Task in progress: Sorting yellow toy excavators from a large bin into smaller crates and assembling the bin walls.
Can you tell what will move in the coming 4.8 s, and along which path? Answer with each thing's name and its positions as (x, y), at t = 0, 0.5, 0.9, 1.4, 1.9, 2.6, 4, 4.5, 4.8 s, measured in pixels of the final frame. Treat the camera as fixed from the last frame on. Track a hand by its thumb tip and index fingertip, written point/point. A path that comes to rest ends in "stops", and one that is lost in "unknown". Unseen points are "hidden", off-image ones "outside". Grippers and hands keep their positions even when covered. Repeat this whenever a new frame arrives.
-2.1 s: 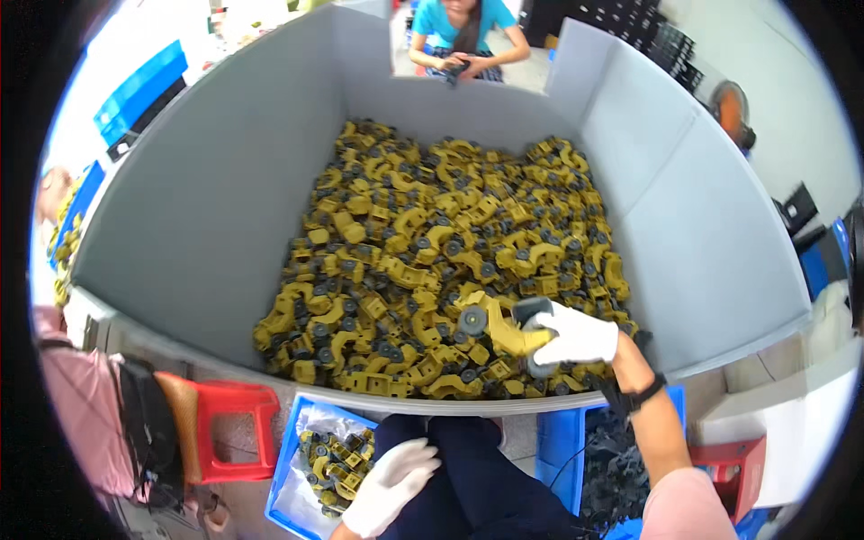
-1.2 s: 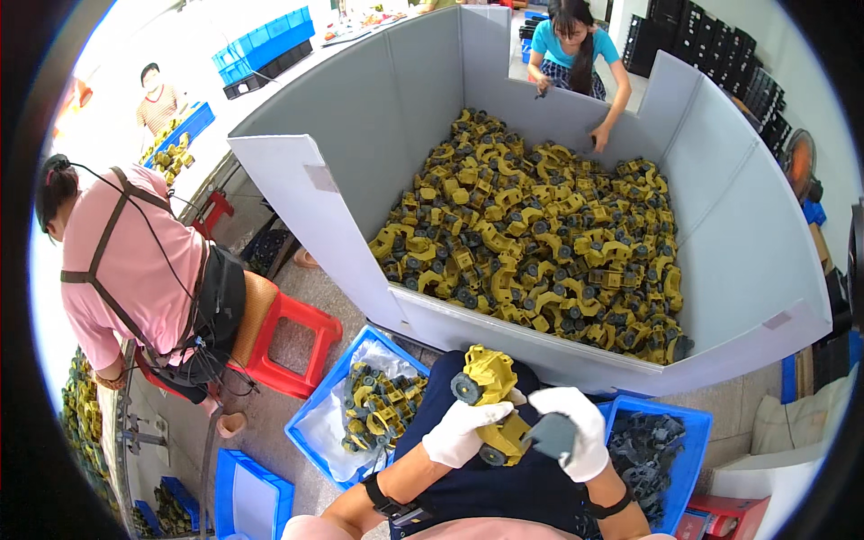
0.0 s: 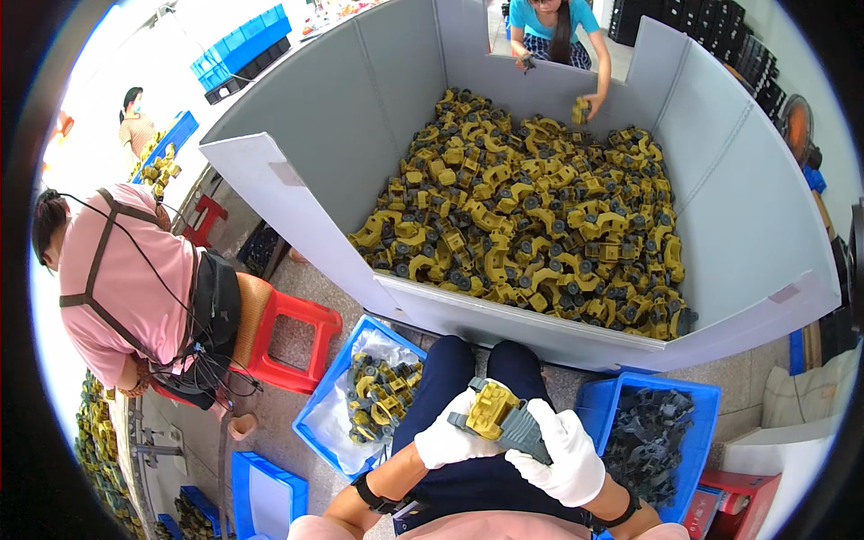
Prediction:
yellow toy truck chassis: (491, 412) (493, 413) (485, 406) (420, 389) (371, 424) hidden hidden hidden hidden
gray plastic toy cover: (524, 431) (518, 432) (503, 391) (434, 378) hidden hidden hidden hidden hidden
left hand: (499, 456)/(512, 403) (502, 456)/(514, 418) (504, 417)/(505, 380) (411, 375)/(421, 366) (353, 419)/(362, 417) (382, 426)/(388, 424) (406, 384)/(406, 374) stops
right hand: (507, 459)/(532, 401) (503, 456)/(531, 403) (513, 402)/(522, 363) (526, 360)/(506, 338) (540, 400)/(530, 405) (518, 394)/(514, 383) (676, 341)/(691, 323) (649, 335)/(656, 331) (624, 320)/(628, 315)

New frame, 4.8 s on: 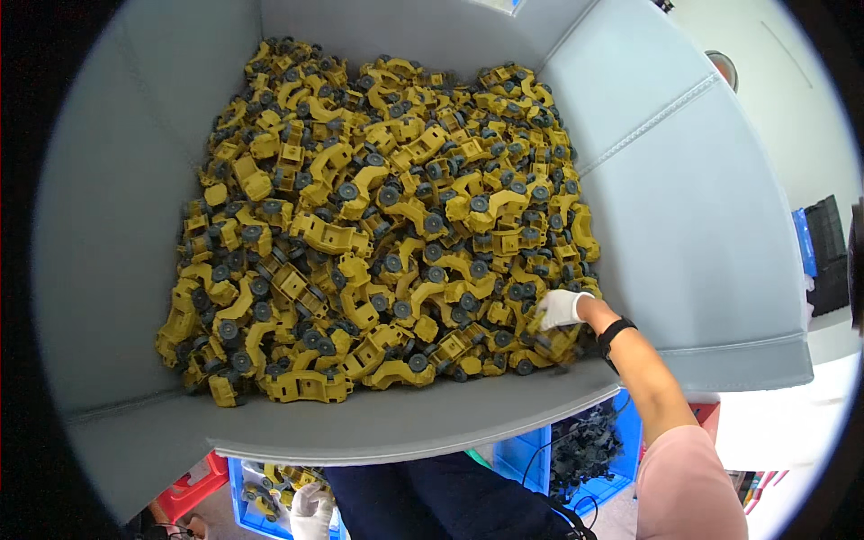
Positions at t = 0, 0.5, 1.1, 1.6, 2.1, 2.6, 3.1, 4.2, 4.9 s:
yellow toy truck chassis: (551, 331) outside outside outside outside outside outside outside outside
gray plastic toy cover: hidden (566, 499) outside outside outside outside outside outside outside
left hand: (325, 498)/(317, 483) (377, 528)/(439, 487) outside outside outside outside outside outside outside
right hand: (542, 329)/(541, 314) outside outside (529, 534)/(497, 536) (494, 523)/outside outside/(498, 529) outside outside outside

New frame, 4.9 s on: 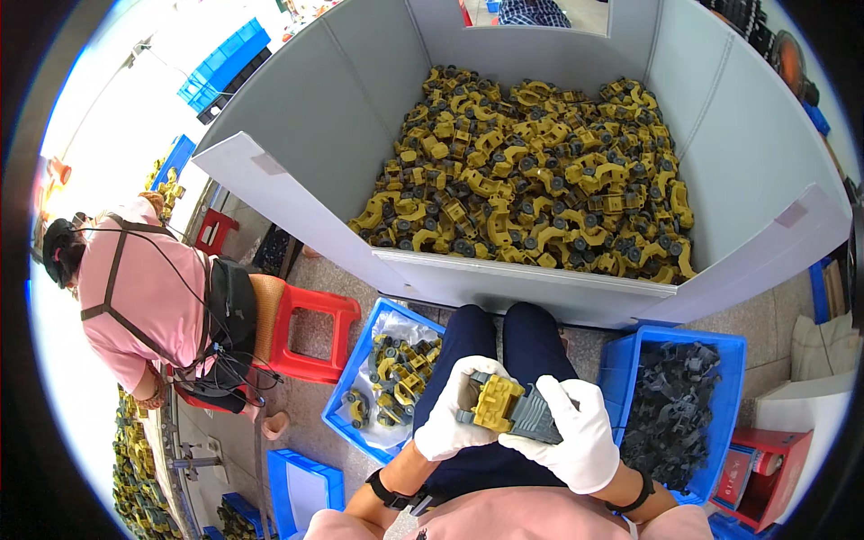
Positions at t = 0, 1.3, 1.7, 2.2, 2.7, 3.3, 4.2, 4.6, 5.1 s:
yellow toy truck chassis: (497, 405) (493, 407) (476, 385) (430, 404) (418, 406) (357, 432) (380, 412) (395, 379) (371, 368)
gray plastic toy cover: (535, 417) (517, 386) (489, 359) (473, 413) (457, 379) (410, 430) (396, 412) hidden hidden
left hand: (498, 438)/(493, 368) (501, 411)/(488, 347) (467, 362)/(480, 350) (403, 389)/(458, 353) (472, 396)/(446, 346) (400, 438)/(408, 374) (378, 402)/(390, 396) (404, 385)/(411, 384) (388, 376)/(386, 378)
right hand: (507, 441)/(542, 383) (508, 390)/(516, 353) (502, 345)/(494, 319) (473, 403)/(470, 356) (460, 357)/(445, 342) (398, 454)/(370, 382) (423, 376)/(417, 353) (543, 312)/(544, 296) (524, 293)/(522, 271)

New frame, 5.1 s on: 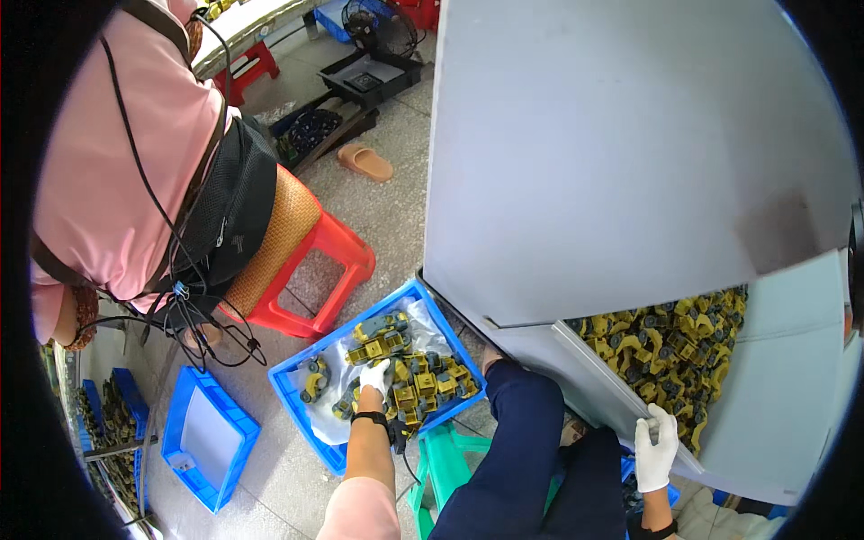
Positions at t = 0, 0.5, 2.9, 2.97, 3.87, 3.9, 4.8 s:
bunch of gray plastic parts: hidden hidden (610, 512) (610, 512) (606, 497) stops
left hand: (387, 361)/(380, 356) (444, 357)/(441, 343) (673, 499)/(680, 485) (668, 517)/(674, 507) (619, 487)/(608, 466) (621, 487)/(607, 470) (603, 497)/(605, 473)
right hand: (638, 431)/(649, 410) (636, 431)/(654, 404) (587, 532)/(590, 537) (590, 528)/(596, 534) (605, 516)/(605, 516) (603, 516)/(604, 515) (609, 507)/(596, 500)

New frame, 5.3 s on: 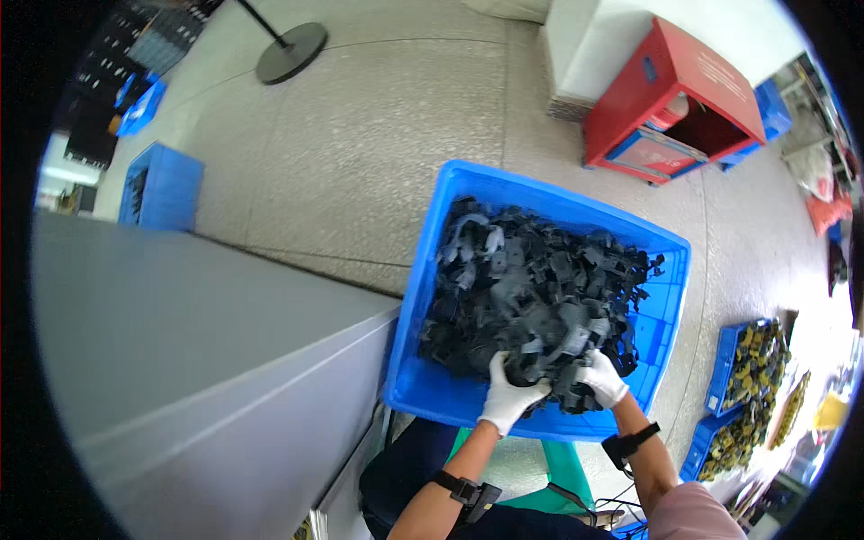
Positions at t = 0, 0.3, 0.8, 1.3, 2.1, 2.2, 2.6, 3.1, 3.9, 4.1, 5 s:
bunch of gray plastic parts: (551, 340) (594, 334) (598, 431) outside (251, 469) (267, 454) (289, 460) (295, 464) stops
yellow toy truck chassis: hidden hidden hidden hidden hidden hidden hidden (305, 525) (264, 511) outside outside
gray plastic toy cover: hidden hidden hidden hidden hidden hidden hidden hidden (267, 528) (254, 533) outside
left hand: (548, 386)/(509, 353) (586, 405)/(538, 358) (613, 519)/(549, 486) outside (271, 500)/(270, 474) (282, 486)/(286, 462) (315, 503)/(311, 479) (294, 521)/(289, 510) (268, 514)/(254, 503) outside/(256, 535) outside
right hand: (565, 372)/(563, 350) (616, 379)/(611, 351) (641, 440)/(615, 414) outside/(589, 538) (246, 493)/(248, 463) (254, 477)/(265, 442) (284, 445)/(276, 425) (256, 514)/(245, 519) (258, 521)/(215, 493) (237, 531)/(226, 510) outside

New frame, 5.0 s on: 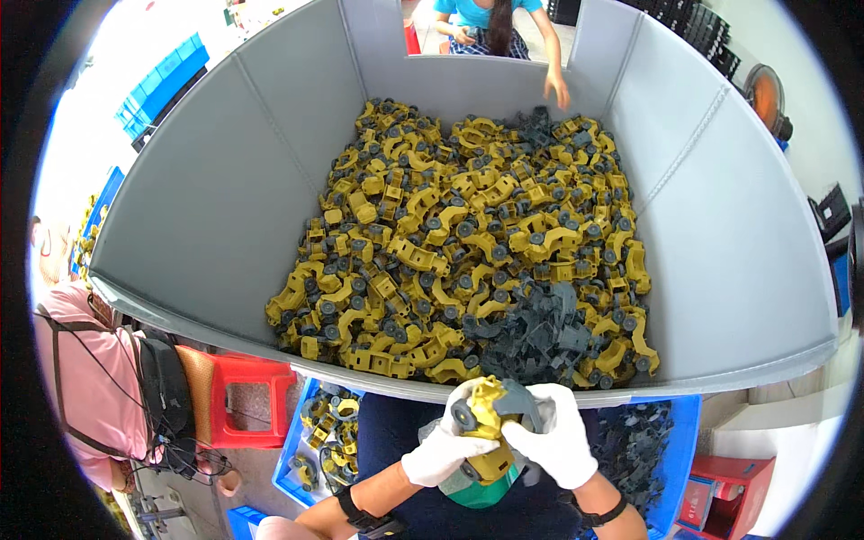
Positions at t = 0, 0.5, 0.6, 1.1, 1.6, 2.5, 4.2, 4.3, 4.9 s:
yellow toy truck chassis: (485, 425) (480, 433) (480, 432) (485, 438) (483, 455) (479, 459) (339, 446) (326, 449) hidden
gray plastic toy cover: (517, 408) (513, 457) (512, 457) (515, 458) (509, 481) (500, 447) hidden hidden hidden
left hand: (494, 442)/(485, 387) (472, 466)/(482, 389) (474, 469)/(479, 392) (481, 471)/(485, 398) (478, 491)/(495, 419) (465, 449)/(479, 427) (351, 470)/(353, 466) (330, 451)/(331, 445) (399, 426)/(400, 411)
right hand: (508, 434)/(533, 384) (504, 479)/(520, 439) (502, 481)/(518, 441) (505, 486)/(515, 456) (491, 498)/(510, 471) (500, 451)/(510, 423) (447, 474)/(444, 465) (448, 463)/(447, 451) (481, 338)/(465, 335)

